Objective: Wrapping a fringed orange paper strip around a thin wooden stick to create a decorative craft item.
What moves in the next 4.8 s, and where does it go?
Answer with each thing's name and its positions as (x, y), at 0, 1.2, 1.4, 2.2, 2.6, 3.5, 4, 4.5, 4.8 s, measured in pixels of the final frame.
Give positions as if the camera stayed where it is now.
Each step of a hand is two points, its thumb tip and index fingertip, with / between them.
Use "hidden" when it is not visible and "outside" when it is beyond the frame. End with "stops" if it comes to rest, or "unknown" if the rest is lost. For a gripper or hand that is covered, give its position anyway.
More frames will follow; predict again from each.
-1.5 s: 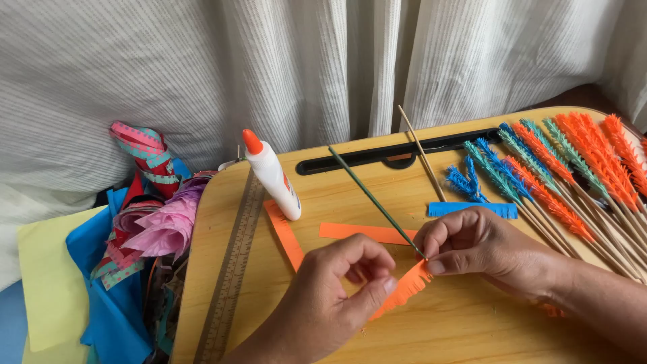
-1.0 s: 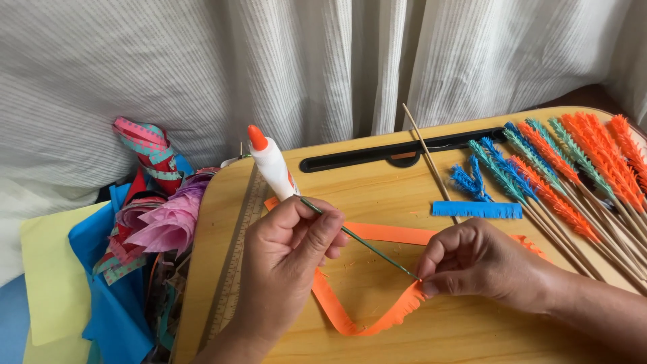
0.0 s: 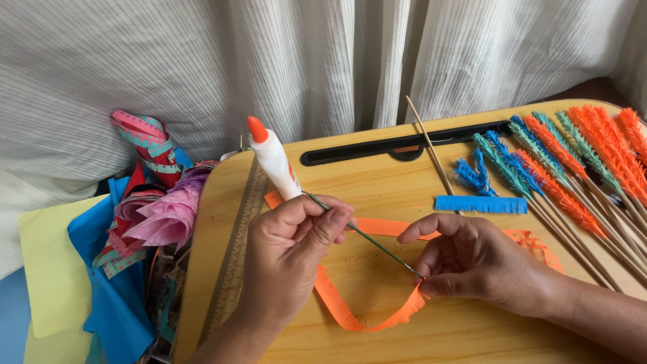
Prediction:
thin green stick: (363, 235) (363, 237) (361, 238) (406, 199) (401, 192) stops
fringed orange paper strip: (349, 323) (348, 321) (346, 322) (344, 294) (339, 297) (339, 289) stops
left hand: (343, 214)/(342, 229) (338, 212)/(336, 199) (340, 210)/(333, 205) (401, 154)/(378, 155) (392, 142)/(367, 142) (389, 145)/(369, 143) (393, 146)/(377, 144) (394, 144)/(386, 140) (394, 144)/(388, 137)
right hand: (422, 291)/(405, 245) (417, 290)/(406, 238) (416, 292)/(404, 240) (435, 277)/(402, 222) (442, 271)/(405, 212) (438, 270)/(403, 205) (439, 275)/(405, 206) (439, 273)/(402, 209) (439, 273)/(402, 213)

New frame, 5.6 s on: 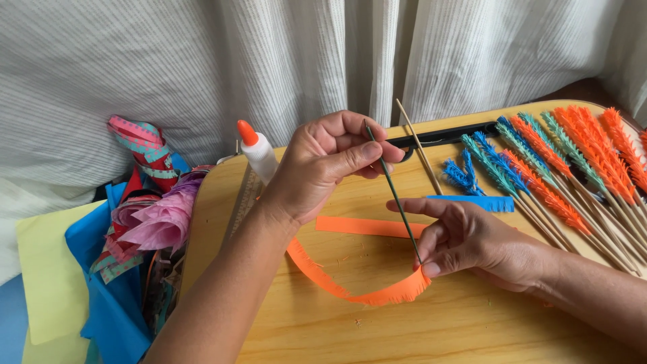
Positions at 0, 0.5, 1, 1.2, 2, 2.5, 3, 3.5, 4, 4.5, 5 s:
thin green stick: (394, 194) (390, 189) (393, 192) (393, 193) (395, 191) (396, 193) (396, 192) (394, 190) (391, 189) (392, 190) (405, 182)
fringed orange paper strip: (326, 283) (323, 285) (320, 287) (320, 287) (322, 277) (323, 272) (323, 270) (323, 271) (323, 272) (323, 273) (324, 263)
left hand: (381, 148)/(382, 142) (377, 141)/(382, 138) (389, 144)/(379, 148) (386, 143)/(378, 148) (386, 143)/(380, 145) (382, 141)/(377, 147) (381, 140)/(383, 143) (382, 136)/(384, 145) (381, 135)/(382, 140) (384, 137)/(387, 138) (383, 153)/(388, 168)
right hand: (422, 271)/(391, 207) (419, 269)/(397, 200) (414, 271)/(397, 199) (414, 273)/(398, 197) (417, 271)/(394, 207) (421, 273)/(393, 209) (422, 266)/(393, 200) (418, 270)/(397, 193) (419, 268)/(397, 203) (419, 269)/(394, 206) (422, 258)/(401, 192)

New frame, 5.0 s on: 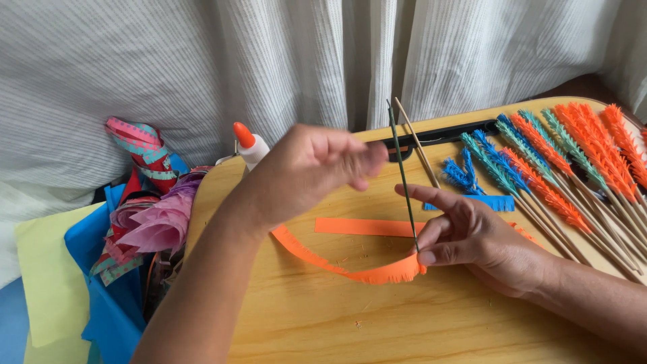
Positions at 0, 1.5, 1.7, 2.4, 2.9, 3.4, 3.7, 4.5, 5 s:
thin green stick: (404, 182) (409, 172) (399, 174) (400, 180) (404, 183) (443, 132) (446, 131) (445, 156) (428, 181)
fringed orange paper strip: (323, 264) (337, 252) (331, 258) (324, 258) (325, 264) (295, 210) (294, 211) (278, 214) (292, 223)
left hand: (381, 155)/(387, 168) (417, 153)/(401, 174) (406, 143)/(390, 164) (400, 144)/(388, 163) (401, 146)/(394, 162) (413, 212)/(393, 227) (414, 213)/(391, 227) (424, 222)/(411, 231) (441, 175)/(423, 186)
right hand: (422, 258)/(401, 192) (418, 246)/(417, 176) (416, 247)/(416, 177) (421, 255)/(403, 196) (425, 263)/(393, 215) (435, 211)/(421, 166) (435, 213)/(422, 165) (426, 243)/(414, 172) (416, 266)/(405, 189)

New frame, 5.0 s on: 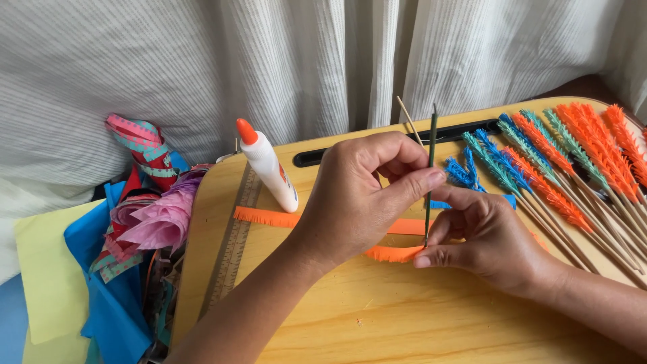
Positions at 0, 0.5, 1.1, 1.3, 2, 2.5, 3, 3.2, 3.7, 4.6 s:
thin green stick: (430, 179) (416, 170) (421, 176) (426, 179) (421, 182) (412, 181) (422, 188) (423, 188) (418, 189) (403, 182)
fringed orange paper strip: (293, 220) (358, 249) (342, 257) (341, 259) (339, 254) (337, 252) (343, 257) (340, 261) (343, 268) (334, 257)
left hand: (443, 172)/(425, 184) (426, 160)/(408, 174) (432, 167)/(420, 173) (433, 171)/(428, 174) (430, 162)/(421, 169) (419, 154)/(412, 166) (432, 163)/(421, 174) (432, 163)/(422, 172) (423, 158)/(420, 165) (404, 138)/(399, 152)
right hand: (417, 264)/(406, 188) (429, 250)/(412, 188) (425, 254)/(400, 195) (425, 263)/(399, 197) (422, 264)/(402, 198) (427, 256)/(399, 191) (424, 262)/(391, 212) (426, 267)/(391, 216) (425, 267)/(395, 206) (425, 256)/(398, 198)

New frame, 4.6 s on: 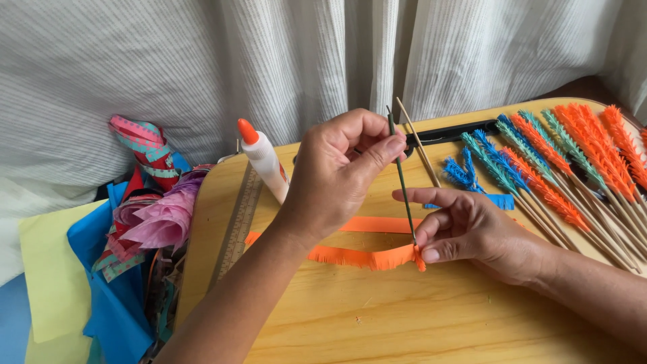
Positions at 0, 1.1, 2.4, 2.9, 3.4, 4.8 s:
left hand: (402, 138)/(397, 151) (404, 142)/(404, 151) (387, 135)/(392, 135) (390, 137)/(398, 139) (390, 135)/(388, 128) (402, 148)/(397, 153)

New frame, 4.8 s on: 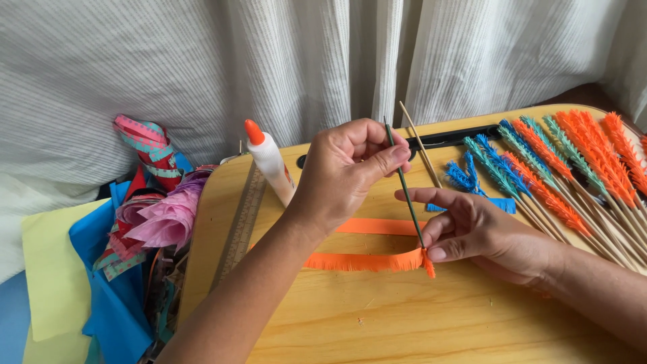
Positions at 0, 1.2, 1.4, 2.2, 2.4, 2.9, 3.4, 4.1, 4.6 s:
fringed orange paper strip: (339, 262) (338, 259) (343, 262) (348, 265) (350, 261) (350, 258) (353, 265) stops
left hand: (407, 150)/(402, 155) (410, 146)/(406, 152) (411, 146)/(407, 154) (413, 154)/(420, 152) (413, 154)/(422, 150) (410, 150)/(417, 147) (417, 156)/(425, 155) (405, 153)/(419, 154) (412, 152)/(413, 152)
right hand: (431, 256)/(401, 197) (424, 255)/(405, 195) (425, 256)/(402, 197) (421, 267)/(401, 206) (424, 268)/(400, 208) (424, 255)/(402, 201) (425, 260)/(394, 211) (419, 265)/(398, 201) (421, 265)/(398, 203)

